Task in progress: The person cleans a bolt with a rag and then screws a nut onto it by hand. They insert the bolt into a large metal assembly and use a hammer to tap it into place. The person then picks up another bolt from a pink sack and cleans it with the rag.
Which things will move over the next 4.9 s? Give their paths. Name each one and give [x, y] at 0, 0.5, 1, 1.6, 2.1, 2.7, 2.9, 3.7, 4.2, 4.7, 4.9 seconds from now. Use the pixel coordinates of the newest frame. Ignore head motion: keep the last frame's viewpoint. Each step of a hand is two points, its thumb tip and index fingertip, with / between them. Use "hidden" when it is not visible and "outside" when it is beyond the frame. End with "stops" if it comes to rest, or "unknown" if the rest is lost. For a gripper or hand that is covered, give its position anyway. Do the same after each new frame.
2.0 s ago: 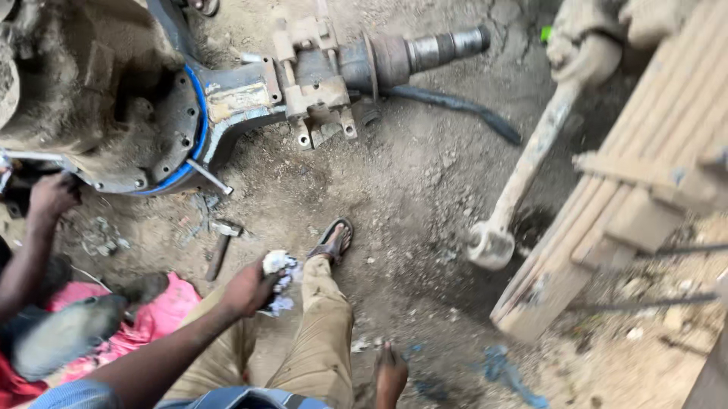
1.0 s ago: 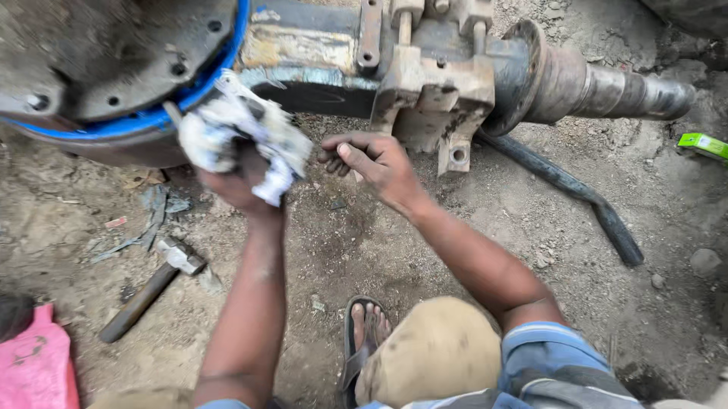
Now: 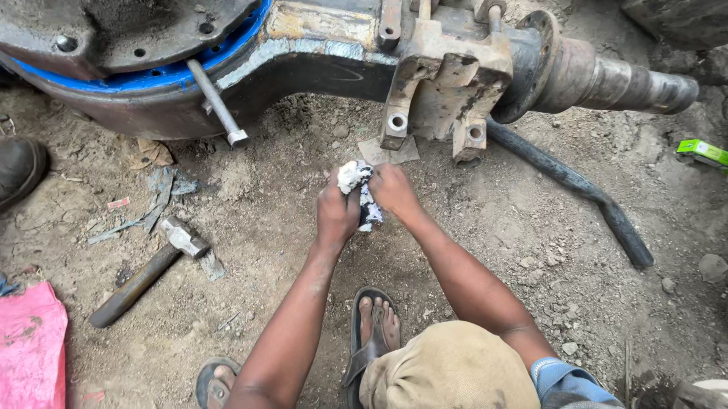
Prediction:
white and dark blue rag: [361, 191] [319, 179] [304, 191] [265, 218] [291, 197] [357, 186] [354, 191] [313, 176] [353, 190] [353, 181] [357, 186]
short steel bolt with collar: hidden [367, 170] [321, 164] [302, 162] [318, 158] hidden hidden [362, 162] hidden hidden hidden
left hand: [356, 180]/[352, 164] [297, 166]/[300, 160] [287, 163]/[298, 157] [231, 204]/[244, 206] [254, 185]/[263, 185] [355, 180]/[349, 157] [351, 179]/[352, 169] [289, 160]/[299, 160] [344, 166]/[350, 162] [343, 169]/[341, 158] [345, 176]/[347, 160]
right hand: [373, 173]/[375, 175] [381, 163]/[378, 172] [383, 177]/[383, 176] [318, 159]/[302, 153] [325, 167]/[321, 163] [354, 160]/[355, 169] [356, 164]/[355, 175] [371, 165]/[364, 157] [353, 175]/[354, 171] [362, 168]/[360, 166] [357, 171]/[358, 172]

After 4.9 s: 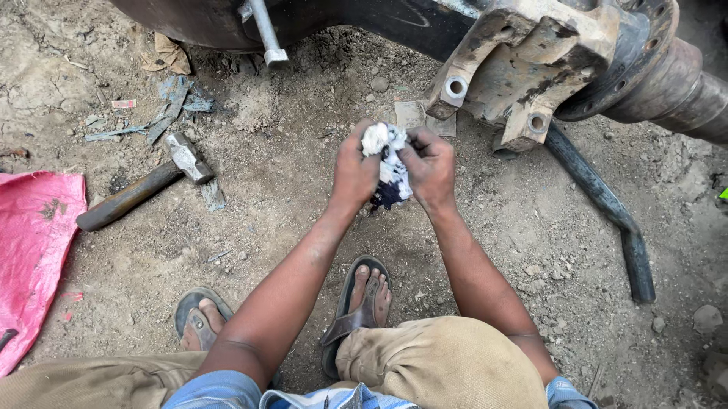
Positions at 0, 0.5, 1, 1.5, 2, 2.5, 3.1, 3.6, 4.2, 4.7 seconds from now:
white and dark blue rag: [388, 162] [329, 149] [349, 145] [368, 133] [398, 194] [385, 204] [345, 157] [277, 124] [340, 181] [340, 181]
short steel bolt with collar: hidden [413, 160] [410, 156] [407, 162] hidden hidden [446, 161] [441, 159] [423, 159] [416, 161]
left hand: [377, 148]/[383, 130] [319, 119]/[325, 126] [333, 102]/[335, 106] [373, 127]/[345, 106] [383, 193]/[397, 161] [380, 178]/[388, 175] [328, 141]/[327, 131] [260, 128]/[254, 115] [397, 169]/[401, 136] [409, 168]/[411, 150]
right hand: [393, 146]/[392, 146] [430, 162]/[420, 148] [407, 162]/[402, 132] [410, 150]/[397, 147] [411, 154]/[403, 163] [398, 166]/[393, 164] [466, 147]/[455, 145] [462, 135]/[443, 148] [441, 149]/[426, 154] [431, 153]/[416, 161]

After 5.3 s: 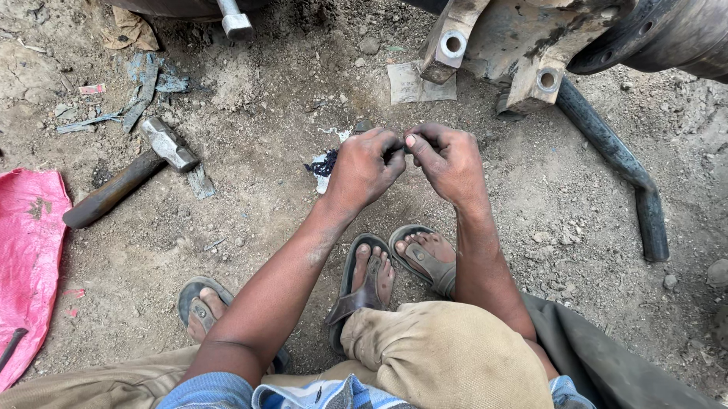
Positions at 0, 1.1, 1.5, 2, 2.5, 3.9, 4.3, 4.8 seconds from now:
short steel bolt with collar: [405, 144] [401, 141] [399, 139] [398, 143] [399, 146] [392, 153] [388, 147] [390, 135]
left hand: [402, 151]/[397, 148] [400, 151]/[397, 135] [396, 151]/[394, 142] [395, 145]/[396, 144] [387, 146]/[389, 140] [384, 144]/[380, 151] [371, 132]/[372, 140] [355, 118]/[356, 115]
right hand: [409, 138]/[407, 139] [401, 122]/[411, 135] [399, 127]/[408, 132] [397, 129]/[408, 135] [404, 124]/[407, 135] [396, 134]/[394, 138] [403, 149]/[394, 137] [405, 138]/[397, 123]

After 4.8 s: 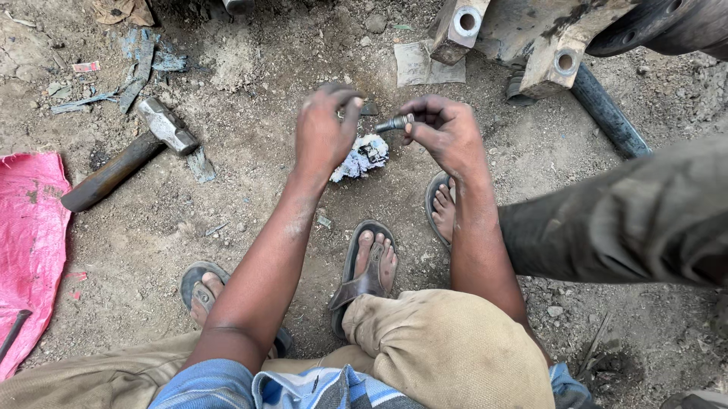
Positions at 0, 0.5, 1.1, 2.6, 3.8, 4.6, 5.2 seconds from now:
short steel bolt with collar: [394, 124] [398, 124] [392, 139] [392, 134] [400, 123] [399, 118] [407, 112]
left hand: [358, 105]/[359, 102] [387, 131]/[383, 127] [381, 142]/[377, 142] [382, 135]/[379, 142] [389, 129]/[393, 117] [388, 120]/[386, 115] [374, 107]/[381, 103]
right hand: [409, 128]/[401, 111] [402, 127]/[397, 110] [398, 135]/[391, 122] [394, 135]/[392, 115] [410, 122]/[411, 99] [400, 129]/[402, 105] [415, 123]/[421, 100]

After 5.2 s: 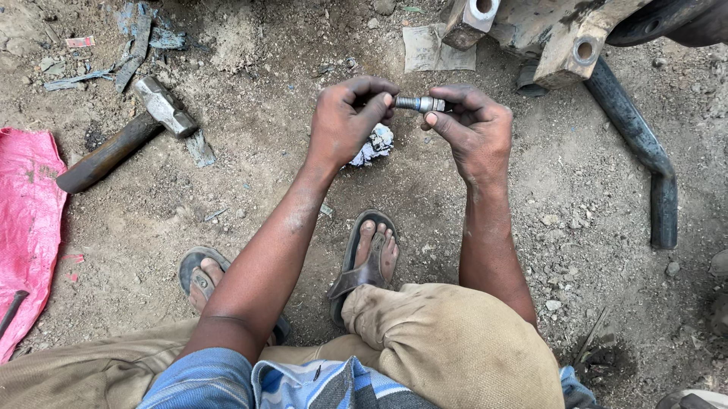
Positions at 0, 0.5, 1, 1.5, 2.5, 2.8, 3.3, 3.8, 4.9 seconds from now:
short steel bolt with collar: [419, 103] [419, 101] [412, 101] [421, 110] [430, 120] [433, 128] [443, 117] [435, 130] [451, 116]
left hand: [385, 97]/[391, 92] [394, 99]/[394, 89] [379, 102]/[378, 100] [385, 96]/[395, 110] [399, 126]/[405, 122] [403, 132]/[403, 133] [405, 119]/[412, 114] [403, 130]/[402, 132] [413, 124]/[422, 107]
right hand: [427, 116]/[435, 91] [437, 100]/[435, 92] [422, 111]/[429, 91] [439, 112]/[432, 93] [443, 121]/[446, 117] [446, 130]/[453, 124] [452, 123]/[463, 119] [444, 131]/[451, 131] [455, 125]/[479, 102]

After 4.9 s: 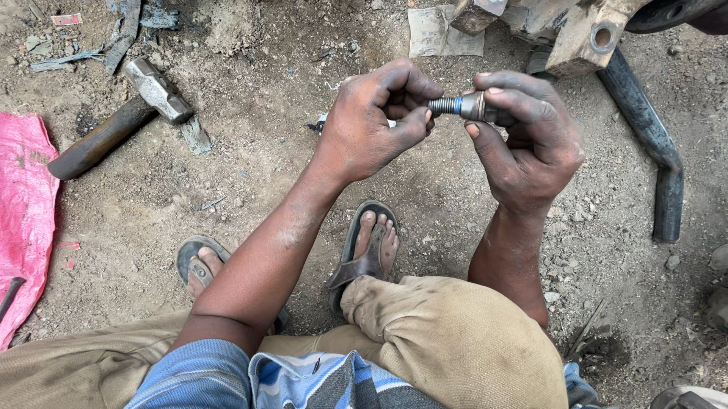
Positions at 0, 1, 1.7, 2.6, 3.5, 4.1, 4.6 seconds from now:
short steel bolt with collar: [461, 107] [458, 101] [451, 104] [443, 106] [440, 113] [442, 120] [437, 119]
left hand: [420, 114]/[431, 96] [410, 94]/[428, 86] [420, 102]/[427, 85] [409, 101]/[419, 87] [431, 120]/[440, 95] [426, 122]/[430, 113] [426, 122]/[433, 109]
right hand: [465, 117]/[492, 93] [477, 110]/[488, 83] [492, 93]/[471, 101] [474, 100]/[468, 105] [470, 107]/[463, 106] [452, 129]/[467, 110] [443, 135]/[462, 121]

